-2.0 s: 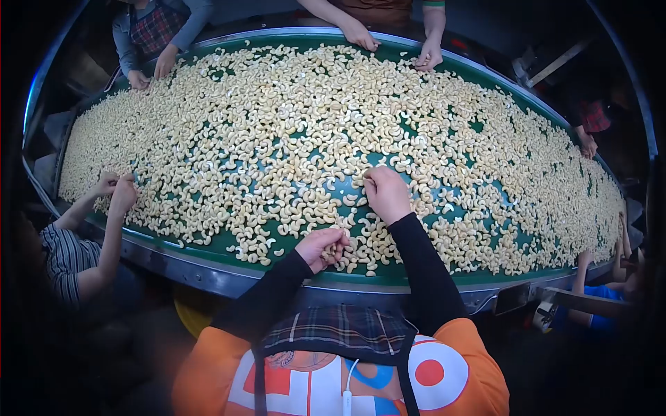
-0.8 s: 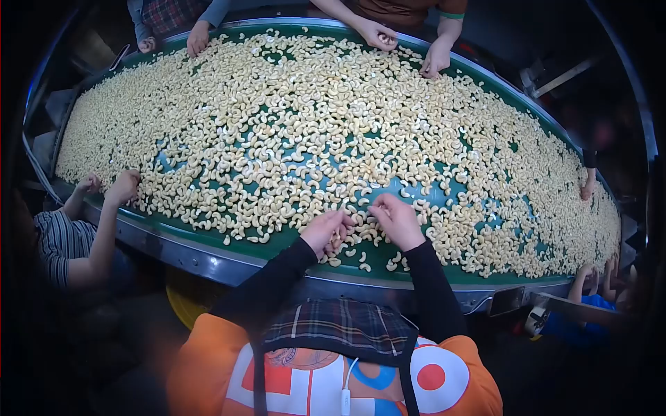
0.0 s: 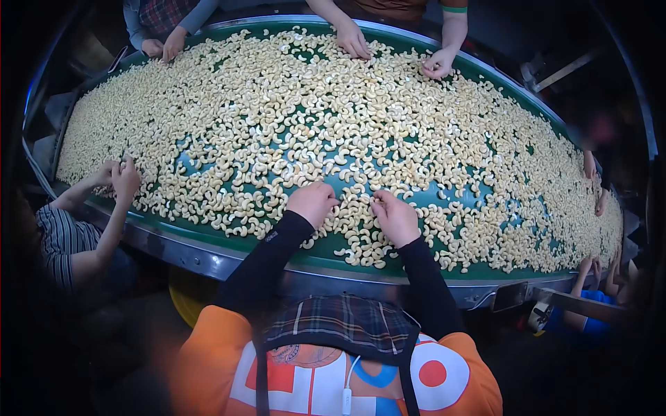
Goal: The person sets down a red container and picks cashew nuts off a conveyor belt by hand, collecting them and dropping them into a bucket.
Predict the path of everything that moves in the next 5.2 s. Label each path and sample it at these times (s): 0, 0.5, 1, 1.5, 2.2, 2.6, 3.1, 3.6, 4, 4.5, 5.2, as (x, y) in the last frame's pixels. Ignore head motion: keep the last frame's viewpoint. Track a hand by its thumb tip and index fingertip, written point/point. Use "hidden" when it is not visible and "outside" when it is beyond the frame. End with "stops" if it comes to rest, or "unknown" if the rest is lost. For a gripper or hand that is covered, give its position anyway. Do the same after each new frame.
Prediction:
handful of cashew nuts: (336, 228) (299, 217) (276, 215) (254, 213) (221, 197) (201, 191) (180, 184) (157, 210) (142, 215) (132, 209) (121, 206)
left hand: (333, 201)/(326, 198) (306, 197)/(311, 204) (320, 202)/(318, 199) (269, 192)/(269, 201) (231, 170)/(236, 178) (203, 141)/(203, 136) (185, 165)/(191, 170) (163, 195)/(165, 203) (149, 201)/(151, 208) (138, 198)/(139, 204) (126, 192)/(126, 200)
right hand: (373, 203)/(376, 198) (351, 190)/(355, 184) (352, 199)/(355, 202) (303, 199)/(305, 196) (247, 191)/(253, 186) (230, 187)/(236, 178) (213, 177)/(218, 174) (210, 203)/(212, 199) (191, 209)/(192, 204) (165, 186)/(167, 189) (159, 147)/(164, 147)

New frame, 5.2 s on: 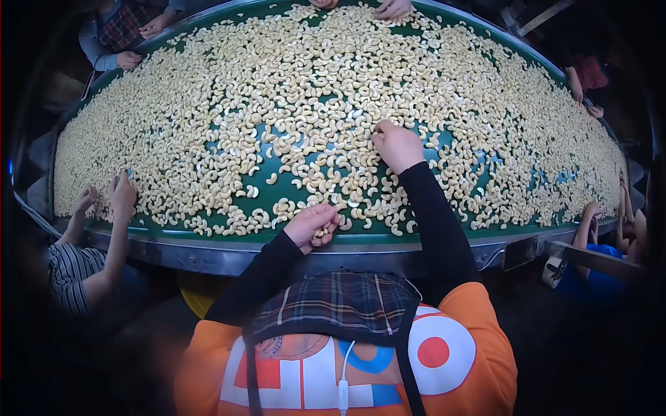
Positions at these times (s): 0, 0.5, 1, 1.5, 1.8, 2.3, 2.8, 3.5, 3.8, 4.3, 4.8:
handful of cashew nuts: (323, 232) (284, 231) (252, 229) (226, 231) (214, 230) hidden hidden (152, 204) (145, 204) (135, 209) (125, 209)
left hand: (331, 207)/(334, 221) (296, 206)/(298, 219) (261, 209)/(264, 220) (234, 209)/(236, 223) (221, 209)/(221, 223) (206, 175)/(211, 165) (177, 183)/(183, 178) (158, 201)/(165, 200) (151, 204)/(157, 202) (139, 208)/(145, 207) (129, 207)/(134, 209)
right hand: (375, 134)/(383, 134) (355, 130)/(356, 134) (340, 136)/(345, 134) (310, 162)/(319, 163) (306, 173)/(312, 174) (292, 179)/(300, 178) (277, 191)/(285, 192) (275, 114)/(284, 115) (207, 148)/(211, 151) (207, 183)/(210, 187) (197, 176)/(200, 179)

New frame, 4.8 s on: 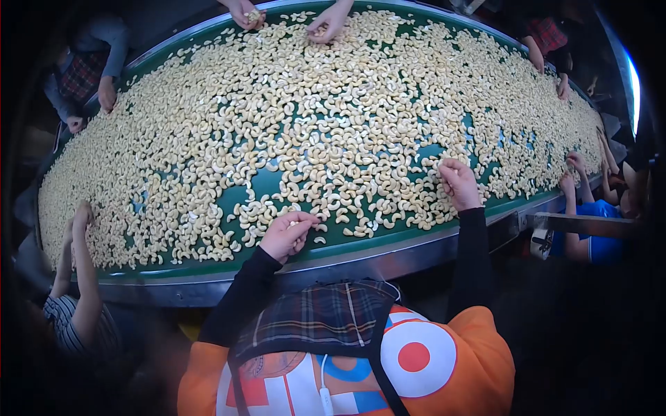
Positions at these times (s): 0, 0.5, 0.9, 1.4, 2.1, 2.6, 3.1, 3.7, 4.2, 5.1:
handful of cashew nuts: (293, 226) (271, 221) (233, 238) (209, 241) (132, 322) hidden hidden hidden hidden hidden
handful of cashew nuts: hidden hidden hidden hidden hidden hidden hidden (131, 264) (120, 254) (105, 238)
left hand: (307, 222)/(316, 222) (265, 203)/(280, 202) (229, 215)/(241, 219) (208, 216)/(218, 221) (139, 322)/(143, 316) (148, 242)/(147, 240) (141, 241)/(145, 246) (129, 246)/(134, 251) (118, 218)/(121, 216) (103, 223)/(106, 233)
right hand: (443, 166)/(439, 169) (276, 210)/(274, 185) (285, 200)/(287, 194) (237, 209)/(238, 201) (199, 213)/(202, 209) (185, 231)/(187, 226) (156, 235)/(156, 231) (144, 246)/(144, 238) (122, 229)/(124, 226) (118, 194)/(118, 191)

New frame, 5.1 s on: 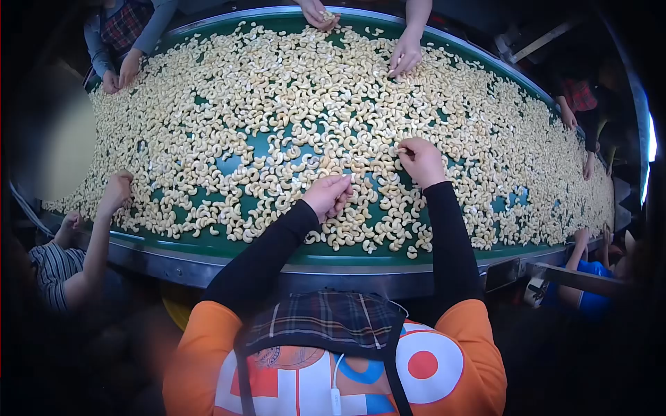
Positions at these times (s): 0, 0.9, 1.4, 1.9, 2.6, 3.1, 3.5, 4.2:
handful of cashew nuts: (339, 200) (291, 222) (250, 224) (218, 182) (176, 153) (155, 179) (142, 200) (126, 211)
left hand: (349, 178)/(349, 193) (297, 193)/(308, 204) (256, 200)/(261, 214) (226, 179)/(231, 180) (182, 155)/(184, 154) (158, 164)/(166, 171) (144, 183)/(150, 191) (127, 195)/(130, 202)
right hand: (407, 154)/(405, 150) (379, 197)/(383, 190) (308, 159)/(310, 156) (248, 194)/(251, 191) (204, 192)/(207, 188) (186, 185)/(190, 179) (165, 159)/(168, 154) (162, 163)/(163, 157)

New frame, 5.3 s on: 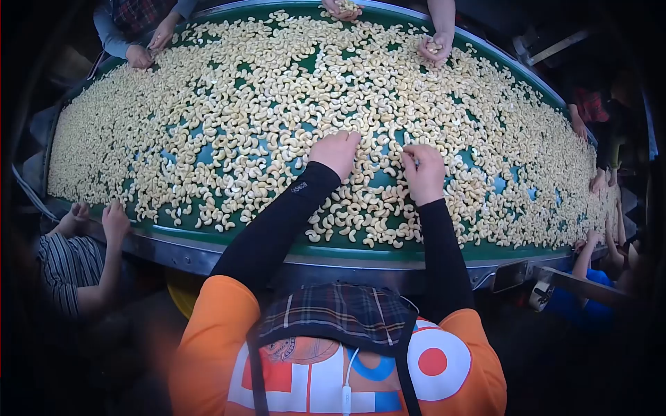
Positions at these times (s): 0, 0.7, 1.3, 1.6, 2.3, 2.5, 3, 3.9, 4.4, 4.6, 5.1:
handful of cashew nuts: hidden (312, 194) (267, 219) (251, 222) (190, 213) (183, 213) (169, 208) (141, 206) (120, 203) (116, 206) (115, 203)
left hand: (354, 149)/(350, 145) (324, 172)/(327, 185) (276, 200)/(281, 213) (257, 200)/(267, 210) (195, 196)/(199, 200) (189, 196)/(192, 200) (172, 190)/(176, 197) (142, 186)/(148, 193) (123, 187)/(125, 192) (119, 191)/(121, 194) (116, 186)/(120, 194)
right hand: (404, 155)/(409, 151) (356, 184)/(354, 180) (372, 216)/(371, 210) (301, 223)/(302, 214) (243, 190)/(246, 182) (236, 176)/(236, 171) (229, 166)/(229, 164) (154, 188)/(151, 178) (152, 168)/(152, 162) (150, 176)/(149, 171) (116, 190)/(117, 187)

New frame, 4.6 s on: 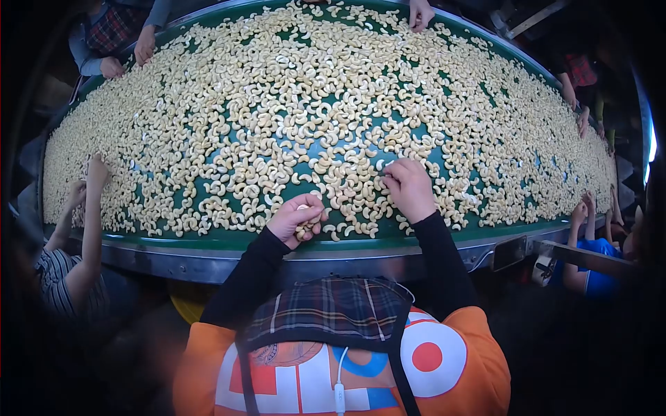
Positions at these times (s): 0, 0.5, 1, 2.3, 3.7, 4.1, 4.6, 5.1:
handful of cashew nuts: (307, 226) (299, 223) (248, 231) (195, 219) (125, 217) (120, 217) (117, 205) (70, 255)
left hand: (314, 202)/(317, 207) (302, 195)/(312, 207) (253, 210)/(260, 217) (196, 194)/(203, 204) (125, 200)/(129, 203) (120, 200)/(123, 205) (115, 184)/(118, 193) (67, 245)/(70, 249)
right hand: (386, 179)/(388, 173) (324, 201)/(326, 196) (297, 207)/(297, 201) (202, 198)/(204, 193) (139, 164)/(141, 162) (129, 154)/(130, 152) (124, 163)/(123, 160) (148, 151)/(148, 149)

